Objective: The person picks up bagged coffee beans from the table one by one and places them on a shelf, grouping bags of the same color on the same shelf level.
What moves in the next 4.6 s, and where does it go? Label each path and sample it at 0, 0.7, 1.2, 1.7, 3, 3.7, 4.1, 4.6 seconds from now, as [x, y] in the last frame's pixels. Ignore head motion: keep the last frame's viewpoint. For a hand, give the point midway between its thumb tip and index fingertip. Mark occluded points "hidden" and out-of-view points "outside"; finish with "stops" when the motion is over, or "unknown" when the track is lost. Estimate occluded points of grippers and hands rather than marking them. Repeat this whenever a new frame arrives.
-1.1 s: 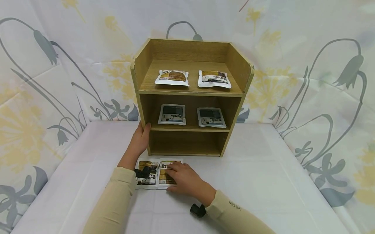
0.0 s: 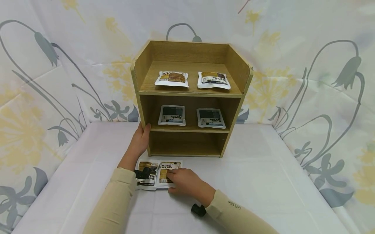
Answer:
white and yellow coffee bag: [169, 174] [171, 171] [175, 167] [182, 164] [188, 147] [180, 146] [172, 149] [172, 145]
right hand: [171, 182] [177, 176] [180, 165] [185, 156] [193, 141] [183, 144] [177, 153] [173, 152]

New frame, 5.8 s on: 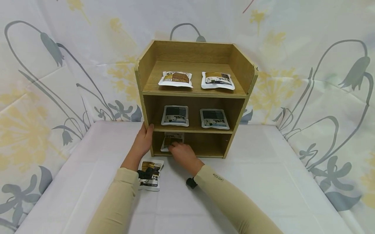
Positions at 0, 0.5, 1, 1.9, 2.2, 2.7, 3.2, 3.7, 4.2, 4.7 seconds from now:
white and yellow coffee bag: [150, 175] [150, 175] [150, 175] [150, 175] [150, 175] [148, 176] [156, 178] [161, 178] [161, 176] [163, 174]
right hand: [173, 150] [171, 153] [167, 159] [155, 173] [151, 176] [151, 183] [158, 182] [160, 183] [165, 179] [170, 175]

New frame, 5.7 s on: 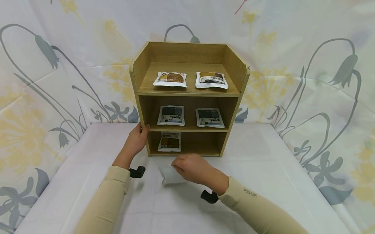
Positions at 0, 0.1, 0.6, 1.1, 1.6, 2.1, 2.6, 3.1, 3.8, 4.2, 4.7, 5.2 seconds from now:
white and yellow coffee bag: [173, 175] [174, 174] [181, 167] [189, 160] [195, 154] [200, 147] stops
right hand: [175, 167] [176, 166] [183, 158] [192, 150] [197, 145] [203, 141] [207, 139] [208, 140] [207, 144] [205, 151] stops

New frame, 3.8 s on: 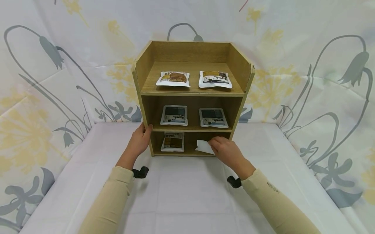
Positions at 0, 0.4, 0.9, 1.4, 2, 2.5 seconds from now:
right hand: [211, 144] [209, 151] [208, 153] [207, 151] stops

